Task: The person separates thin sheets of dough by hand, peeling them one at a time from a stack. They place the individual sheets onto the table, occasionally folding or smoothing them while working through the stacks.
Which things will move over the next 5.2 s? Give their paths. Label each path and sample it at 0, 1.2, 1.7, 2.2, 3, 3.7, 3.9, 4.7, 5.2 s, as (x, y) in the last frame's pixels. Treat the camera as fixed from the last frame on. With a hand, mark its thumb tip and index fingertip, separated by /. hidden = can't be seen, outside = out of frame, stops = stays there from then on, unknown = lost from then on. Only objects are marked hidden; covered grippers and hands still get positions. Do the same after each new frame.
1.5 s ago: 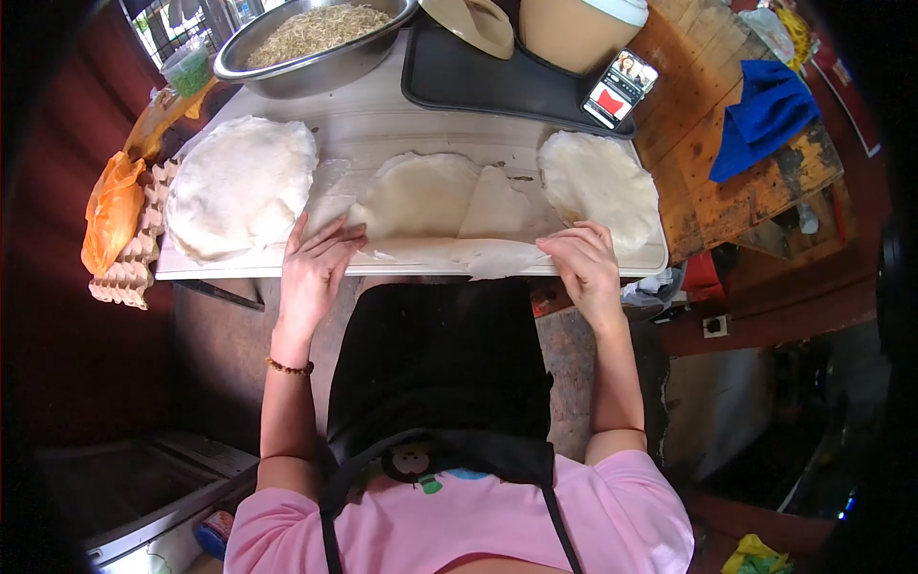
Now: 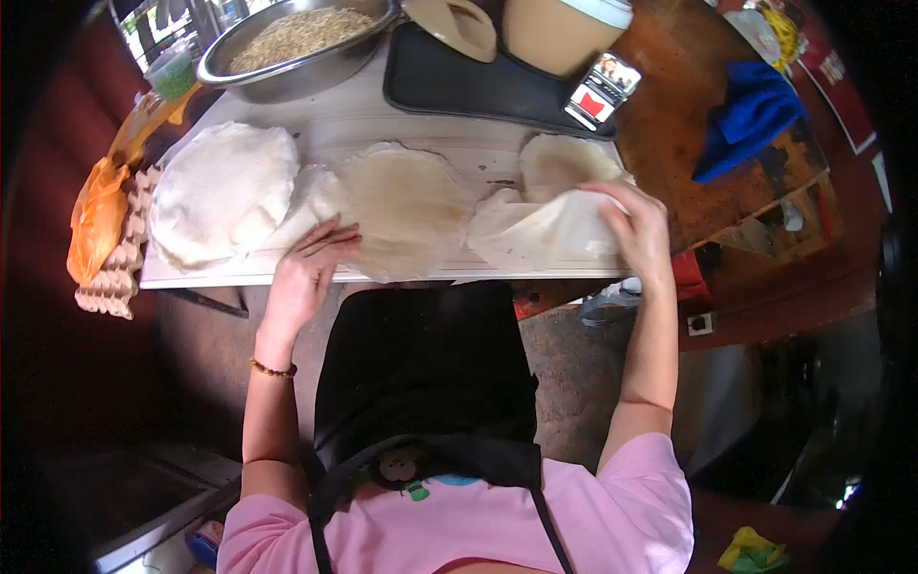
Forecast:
thin round dough sheet: (545, 230) (583, 193) (572, 194) stops
thin round dough sheet: (406, 210) (406, 210) (406, 210) (406, 210) (409, 229) (411, 228) (409, 228) (417, 232) (420, 235)
left hand: (336, 256)/(356, 241) (362, 250)/(380, 237) (357, 256)/(372, 249) (371, 295)/(384, 297) (393, 291)/(405, 293) (410, 298)/(411, 299) (406, 299)/(405, 300) (396, 294)/(403, 287) (402, 300)/(408, 293)
right hand: (603, 201)/(591, 186) (630, 163)/(637, 168) (525, 200)/(531, 194) (406, 306)/(407, 281) (414, 284)/(415, 277) (418, 292)/(421, 286) (415, 290)/(418, 281) (502, 250)/(510, 236) (430, 323)/(414, 250)

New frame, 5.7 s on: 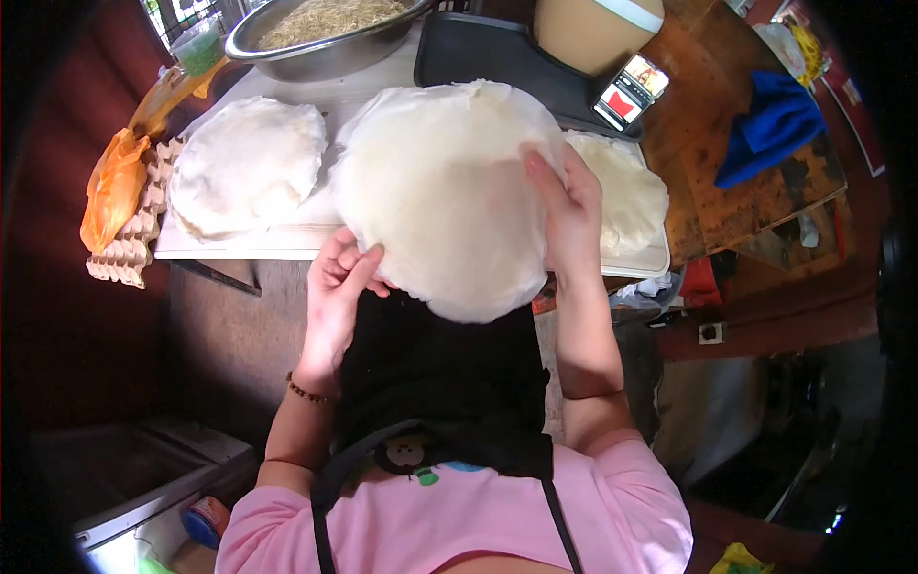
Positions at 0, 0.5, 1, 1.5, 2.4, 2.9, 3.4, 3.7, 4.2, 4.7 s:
thin round dough sheet: (449, 198) (444, 217) (435, 208) (435, 206) (439, 204) (432, 202) stops
left hand: (372, 253)/(360, 220) (389, 257)/(395, 252) (397, 263)/(408, 266) (418, 272)/(429, 273) (428, 266)/(433, 262) (404, 251)/(409, 250) (426, 279)/(435, 279) (417, 269)/(428, 269) (420, 271)/(429, 271) (418, 272)/(425, 277)
right hand: (532, 151)/(519, 144) (467, 269)/(455, 238) (487, 263)/(465, 252) (448, 276)/(450, 258) (432, 267)/(441, 253) (492, 221)/(493, 218) (473, 264)/(475, 254) (435, 265)/(435, 248) (433, 264)/(438, 258) (431, 253)/(439, 251)

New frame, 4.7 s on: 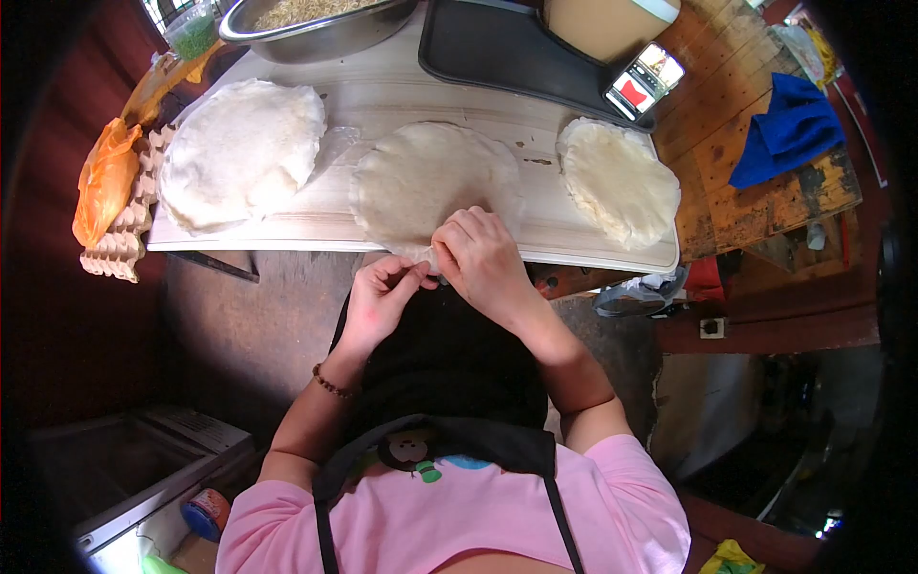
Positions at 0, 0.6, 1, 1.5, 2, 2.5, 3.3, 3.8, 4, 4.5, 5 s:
thin round dough sheet: (436, 192) (435, 191) (437, 191) (438, 188) (442, 188) (453, 186) (459, 190) (462, 207) (465, 205) (472, 211) (473, 208)
left hand: (422, 265)/(430, 270) (423, 262)/(427, 269) (410, 259)/(412, 270) (395, 231)/(394, 241) (396, 223)/(393, 233) (391, 214)/(394, 226) (390, 212)/(378, 213) (401, 217)/(377, 171) (399, 211)/(363, 151) (407, 208)/(394, 171) (396, 200)/(390, 168)
right hand: (438, 244)/(446, 243) (431, 252)/(436, 247) (429, 237)/(438, 234) (420, 217)/(428, 216) (410, 216)/(414, 220) (438, 186)/(445, 183) (432, 186)/(431, 180) (415, 211)/(414, 205) (424, 198)/(425, 196) (421, 202)/(422, 200) (446, 175)/(448, 175)

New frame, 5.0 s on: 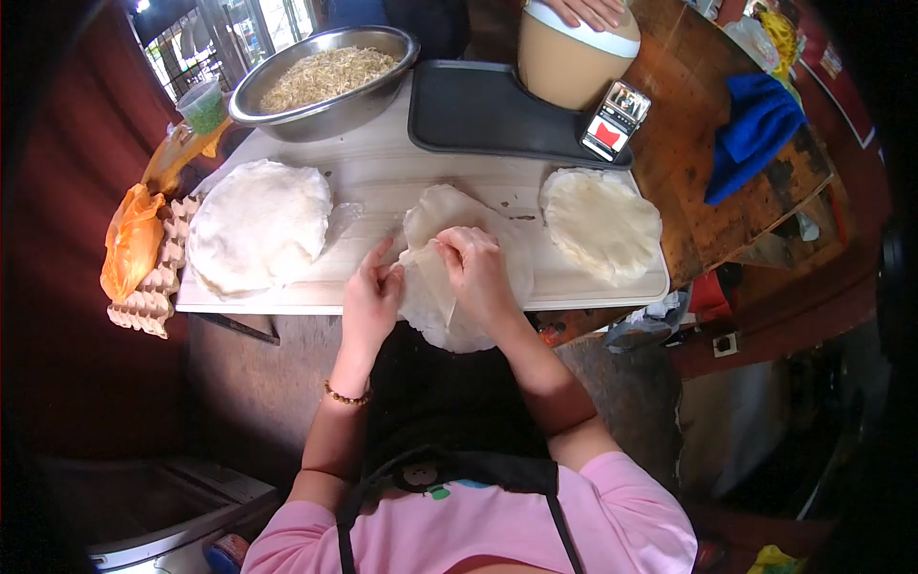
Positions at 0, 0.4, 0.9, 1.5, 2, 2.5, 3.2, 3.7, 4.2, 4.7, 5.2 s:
thin round dough sheet: (463, 268) (462, 279) (466, 278) (468, 280) (467, 275) (461, 278) (453, 283) (455, 285) (435, 276) (439, 276) (449, 291)
torn translucent dough sheet: hidden hidden hidden hidden hidden hidden hidden hidden (382, 270) (381, 285) (395, 298)
left hand: (397, 267)/(390, 239) (405, 278)/(401, 248) (404, 267)/(404, 245) (404, 269)/(403, 248) (405, 268)/(405, 248) (398, 268)/(392, 233) (391, 261)/(388, 239) (407, 269)/(408, 250) (380, 258)/(384, 243) (362, 244)/(376, 244) (388, 258)/(391, 252)
right hand: (436, 242)/(438, 242) (413, 268)/(415, 263) (435, 247)/(437, 246) (424, 257)/(428, 256) (429, 250)/(434, 247) (426, 264)/(426, 247) (427, 255)/(437, 252) (418, 272)/(429, 269) (441, 258)/(450, 254) (454, 232)/(464, 259) (437, 225)/(443, 228)

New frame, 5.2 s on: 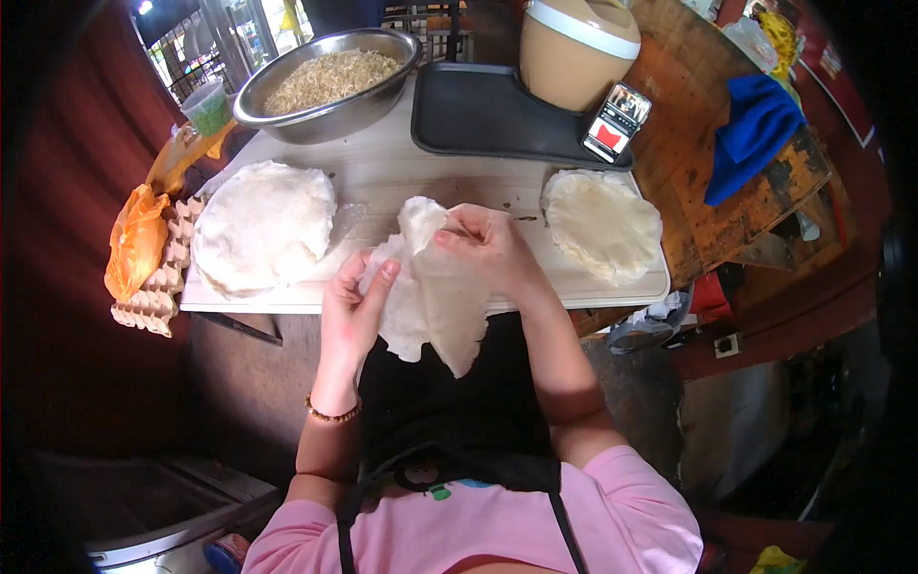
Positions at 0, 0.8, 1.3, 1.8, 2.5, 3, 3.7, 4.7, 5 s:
thin round dough sheet: (452, 290) (437, 326) (435, 300) (453, 294) (477, 289) (514, 245) (597, 207) (602, 222) (601, 224)
torn translucent dough sheet: (399, 297) (389, 340) (394, 295) (384, 279) (374, 288) (352, 268) (328, 279) (332, 283) (339, 278)
left hand: (392, 257)/(395, 252) (388, 261)/(384, 262) (369, 243)/(379, 254) (365, 246)/(377, 261) (322, 248)/(337, 250) (280, 250)/(288, 276) (279, 247)/(284, 277) (290, 244)/(297, 274) (303, 239)/(312, 261)
right hand: (440, 225)/(446, 229) (421, 268)/(428, 267) (432, 257)/(439, 255) (470, 233)/(472, 245) (522, 221)/(520, 235) (580, 203)/(574, 220) (642, 161)/(637, 178) (643, 230)/(662, 202) (652, 232)/(670, 205)

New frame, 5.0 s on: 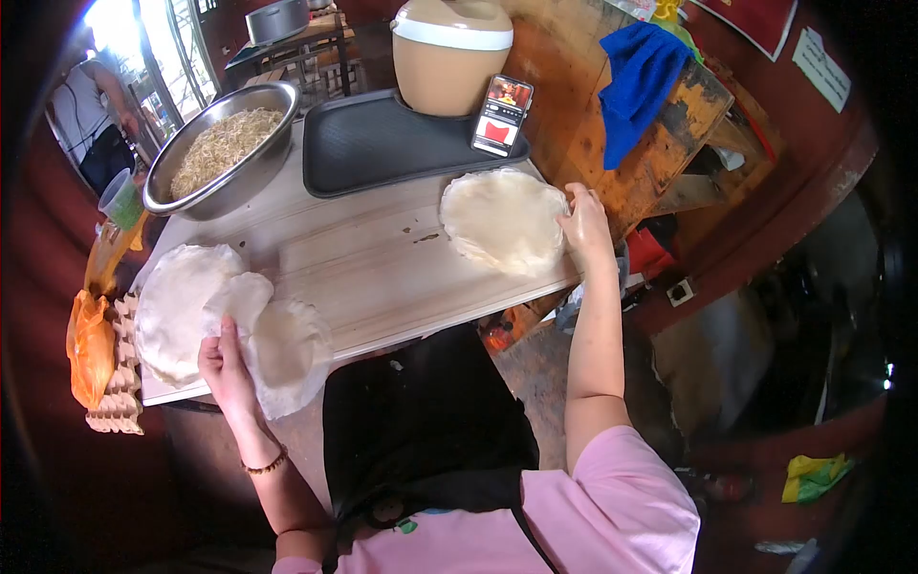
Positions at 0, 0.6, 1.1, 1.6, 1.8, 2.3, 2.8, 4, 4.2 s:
torn translucent dough sheet: (271, 342) (408, 255) (452, 198) (503, 217) stops
thin stack of white dough sheets: (184, 309) (184, 309) (184, 309) (184, 309) (184, 309) (184, 309) (184, 309) (368, 299) (366, 299)
left hand: (223, 317)/(236, 335) (357, 197)/(373, 212) (335, 255)/(329, 240) (332, 265)/(331, 255) (389, 258)/(390, 245) (511, 199)/(509, 182) (520, 255)/(494, 196) (362, 370)/(369, 347) (338, 380)/(331, 371)
right hand: (559, 213)/(571, 181) (464, 243)/(449, 218) (478, 161)/(471, 133) (539, 195)/(545, 172) (537, 199)/(542, 176) (516, 198)/(516, 174) (501, 209)/(512, 180) (411, 369)/(392, 341) (402, 357)/(394, 343)

